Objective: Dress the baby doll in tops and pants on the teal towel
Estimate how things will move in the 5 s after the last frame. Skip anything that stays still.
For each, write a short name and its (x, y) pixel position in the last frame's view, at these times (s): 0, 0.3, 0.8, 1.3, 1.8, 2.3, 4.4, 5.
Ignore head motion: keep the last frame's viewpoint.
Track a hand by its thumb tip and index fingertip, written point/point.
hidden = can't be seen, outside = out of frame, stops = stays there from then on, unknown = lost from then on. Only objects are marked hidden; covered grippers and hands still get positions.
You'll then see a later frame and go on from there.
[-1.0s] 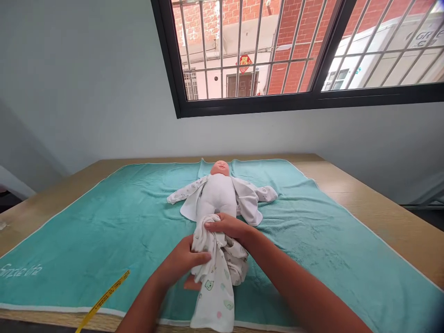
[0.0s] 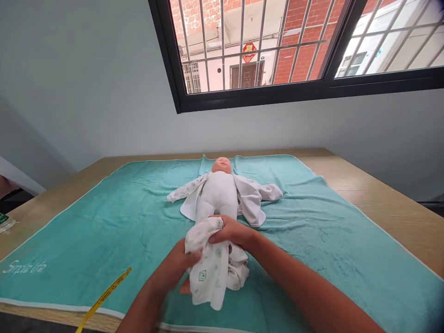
white patterned baby pants: (214, 259) (209, 261) (210, 262) (210, 266) (209, 277) (204, 284) (219, 263) (218, 261)
left hand: (208, 248)/(215, 234) (192, 227)/(202, 225) (191, 235)/(202, 231) (201, 256)/(195, 241) (192, 282)/(189, 273) (186, 274)/(180, 268) (196, 251)/(192, 238) (208, 238)/(202, 228)
right hand: (211, 244)/(204, 233) (206, 262)/(202, 252) (206, 261)/(202, 252) (202, 255)/(199, 254) (197, 271)/(199, 258) (194, 270)/(200, 266) (211, 241)/(215, 239) (209, 225)/(207, 226)

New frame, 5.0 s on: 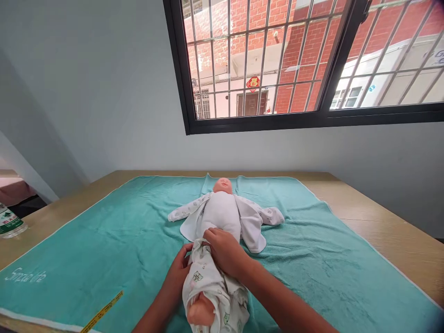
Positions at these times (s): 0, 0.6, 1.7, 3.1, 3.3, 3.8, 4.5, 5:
white patterned baby pants: (212, 287) (206, 260) (222, 266) (232, 268) (231, 270) (232, 272) (229, 260) (231, 251)
left hand: (203, 260)/(199, 248) (202, 234)/(198, 235) (201, 229)/(206, 233) (206, 235)/(201, 239) (211, 235)/(212, 240) (222, 236)/(220, 238) (213, 213)/(216, 214) (211, 212)/(212, 210)
right hand: (206, 246)/(204, 247) (225, 271)/(235, 267) (239, 239)/(245, 245) (251, 237)/(255, 239) (247, 244)/(244, 240) (239, 251)/(241, 246) (244, 219)/(237, 214) (242, 214)/(240, 209)

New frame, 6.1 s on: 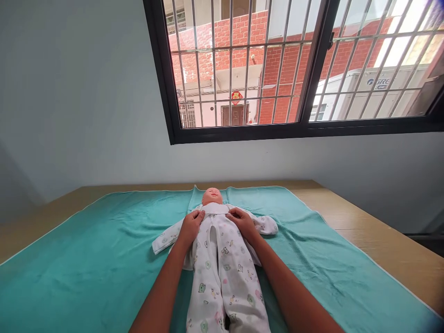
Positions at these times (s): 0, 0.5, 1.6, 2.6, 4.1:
left hand: (208, 211)/(204, 220) (206, 216)/(203, 224) (203, 245)/(208, 234) (210, 227)/(204, 226) (201, 211)/(201, 213)
right hand: (227, 215)/(229, 217) (229, 214)/(234, 220) (241, 237)/(239, 231) (233, 222)/(238, 222) (229, 213)/(229, 213)

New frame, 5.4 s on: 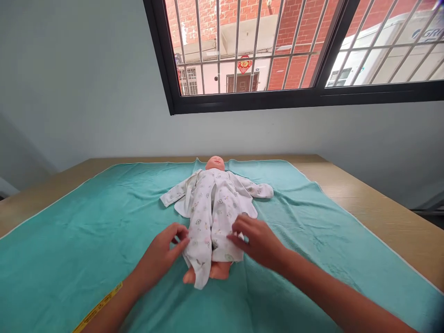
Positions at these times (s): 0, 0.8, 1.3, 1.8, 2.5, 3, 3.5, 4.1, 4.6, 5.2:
white patterned baby pants: (212, 220) (212, 224) (212, 220) (219, 215) (223, 216) (221, 219) (224, 228) (217, 239) (213, 244) (213, 244)
left hand: (188, 234)/(188, 235) (177, 260)/(186, 256) (199, 285)/(212, 280) (228, 256)/(229, 259) (236, 260)/(228, 260) (234, 262)/(235, 252) (212, 279)/(229, 257) (228, 303)/(227, 308) (187, 204)/(180, 209) (179, 197)/(172, 199)
right hand: (230, 232)/(233, 235) (205, 280)/(211, 290) (243, 258)/(241, 259) (248, 258)/(255, 269) (246, 256)/(254, 275) (242, 262)/(240, 262) (251, 308)/(259, 311) (247, 261)/(257, 274) (248, 199)/(251, 201) (268, 188)/(265, 186)

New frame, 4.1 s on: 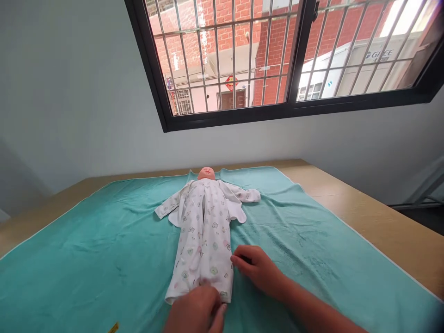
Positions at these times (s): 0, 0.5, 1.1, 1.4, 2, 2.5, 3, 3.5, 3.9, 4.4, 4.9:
white long-sleeved baby top: (230, 196) (228, 196) (228, 197) (225, 193) (202, 197) (201, 201) (202, 198) (197, 202) (197, 199) (201, 203) (202, 199)
left hand: (216, 299)/(215, 305) (180, 214)/(173, 219) (171, 206)/(165, 209) (156, 212)/(151, 209) (173, 210)/(172, 212) (165, 204)/(164, 201) (208, 213)/(213, 211) (194, 213)/(198, 209) (195, 216)/(199, 212) (186, 214)/(189, 207) (199, 218)/(204, 215)
right hand: (233, 259)/(242, 270) (236, 204)/(240, 206) (251, 192)/(249, 191) (251, 187)/(251, 180) (193, 217)/(191, 210) (200, 193)/(198, 186) (205, 187)/(201, 188) (188, 185)/(190, 179) (196, 178)/(195, 174) (190, 183)/(191, 184) unknown

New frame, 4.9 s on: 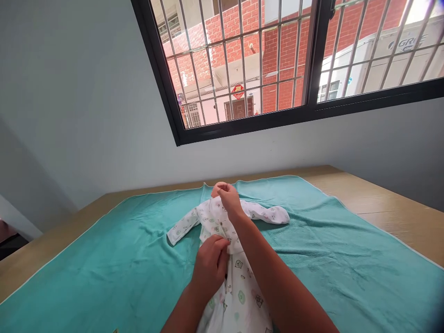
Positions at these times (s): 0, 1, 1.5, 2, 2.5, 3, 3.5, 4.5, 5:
left hand: (221, 248)/(227, 245) (207, 254)/(210, 253) (201, 265)/(202, 275) (190, 256)/(191, 259) (213, 253)/(219, 254) (218, 257)/(224, 255) (220, 261)/(223, 244) (214, 253)/(216, 266) (221, 228)/(218, 231)

